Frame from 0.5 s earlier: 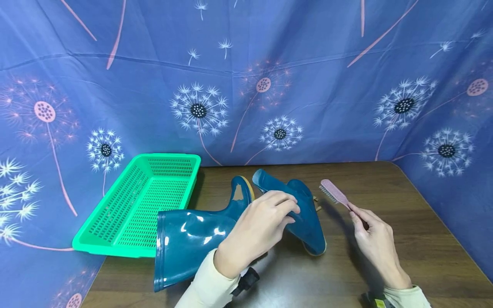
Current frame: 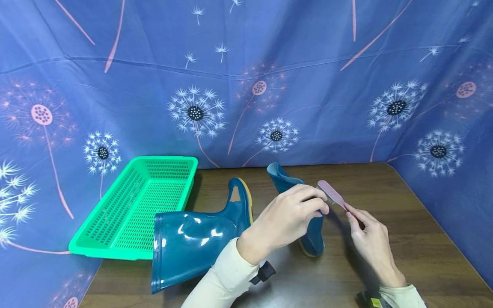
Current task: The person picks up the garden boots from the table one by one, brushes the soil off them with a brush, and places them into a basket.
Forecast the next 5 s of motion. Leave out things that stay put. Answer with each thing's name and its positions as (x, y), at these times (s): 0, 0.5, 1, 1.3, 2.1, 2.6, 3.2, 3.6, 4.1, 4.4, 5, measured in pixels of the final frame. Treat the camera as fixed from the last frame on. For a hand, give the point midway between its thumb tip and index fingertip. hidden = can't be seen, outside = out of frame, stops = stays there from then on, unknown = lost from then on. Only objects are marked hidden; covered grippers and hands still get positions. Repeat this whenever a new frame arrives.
teal rubber boot with yellow sole: (304, 214) (309, 212) (313, 210) (315, 210) (323, 197) (312, 183) (285, 199) (270, 203) (260, 202) (256, 203) (254, 202)
pink cleaning brush: (337, 198) (336, 199) (336, 201) (336, 200) (351, 211) (348, 203) (345, 197) (321, 199) (286, 193) (265, 190) (267, 198)
right hand: (354, 211) (355, 213) (353, 213) (353, 213) (358, 214) (362, 211) (362, 210) (338, 212) (304, 208) (283, 205) (281, 210)

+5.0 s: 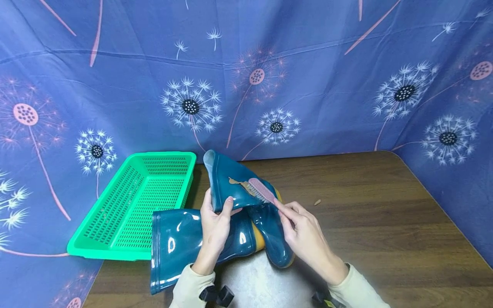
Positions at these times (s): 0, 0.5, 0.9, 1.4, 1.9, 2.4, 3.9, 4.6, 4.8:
pink cleaning brush: (268, 195) (257, 188) (270, 197) (250, 190) (271, 195) (259, 193) (264, 194) (273, 197) (285, 200)
right hand: (282, 207) (275, 202) (283, 208) (265, 205) (282, 205) (271, 204) (279, 204) (285, 208) (296, 209)

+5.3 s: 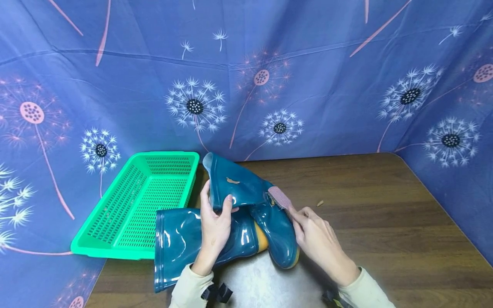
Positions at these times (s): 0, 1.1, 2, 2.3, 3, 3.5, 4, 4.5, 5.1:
pink cleaning brush: (285, 204) (286, 195) (292, 199) (282, 194) (318, 197) (321, 201) (325, 204) (323, 200) (281, 185)
right hand: (296, 214) (299, 207) (299, 210) (294, 205) (328, 211) (334, 207) (335, 212) (333, 214) (299, 196)

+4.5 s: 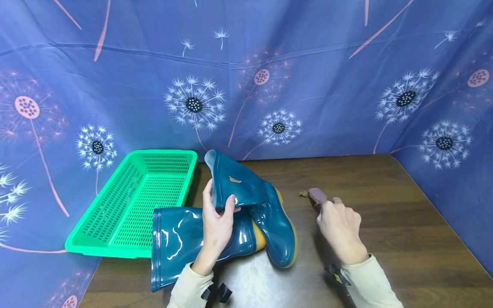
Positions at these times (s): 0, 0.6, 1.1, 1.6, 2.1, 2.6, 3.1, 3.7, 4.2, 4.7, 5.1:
pink cleaning brush: (320, 199) (280, 184) (249, 187) (257, 182) (271, 191) (260, 189) (262, 190) (269, 192) (273, 191) (279, 200) (296, 195)
right hand: (331, 214) (298, 195) (264, 200) (271, 196) (279, 198) (274, 200) (277, 199) (283, 201) (289, 200) (291, 207) (307, 206)

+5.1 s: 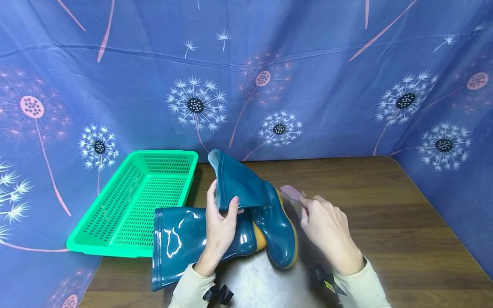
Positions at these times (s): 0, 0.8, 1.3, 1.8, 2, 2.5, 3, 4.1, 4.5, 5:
teal rubber boot with yellow sole: (257, 199) (258, 199) (262, 200) (280, 204) (287, 205) (306, 204) (304, 202) (304, 195) (304, 186) (291, 178)
pink cleaning brush: (297, 196) (287, 200) (310, 192) (316, 191) (311, 196) (333, 211) (329, 209) (339, 216) (354, 216) (338, 226)
left hand: (233, 188) (234, 188) (241, 182) (273, 169) (287, 171) (285, 164) (315, 158) (309, 146) (297, 140) (280, 131)
right hand: (307, 207) (301, 209) (322, 200) (331, 199) (326, 203) (339, 214) (335, 213) (353, 222) (374, 229) (363, 240)

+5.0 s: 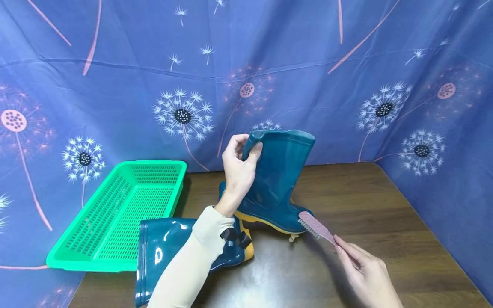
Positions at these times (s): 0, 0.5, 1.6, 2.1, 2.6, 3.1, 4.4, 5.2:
teal rubber boot with yellow sole: (274, 185) (266, 188) (255, 195) (254, 203) (264, 204) (258, 205) (258, 206) (259, 196)
pink cleaning brush: (322, 231) (317, 248) (319, 236) (328, 233) (333, 237) (324, 241) (326, 237) (328, 237)
left hand: (263, 140) (248, 155) (230, 182) (246, 195) (265, 215) (254, 220) (251, 199) (255, 173)
right hand: (346, 245) (334, 260) (335, 249) (342, 248) (347, 250) (340, 253) (342, 249) (344, 250)

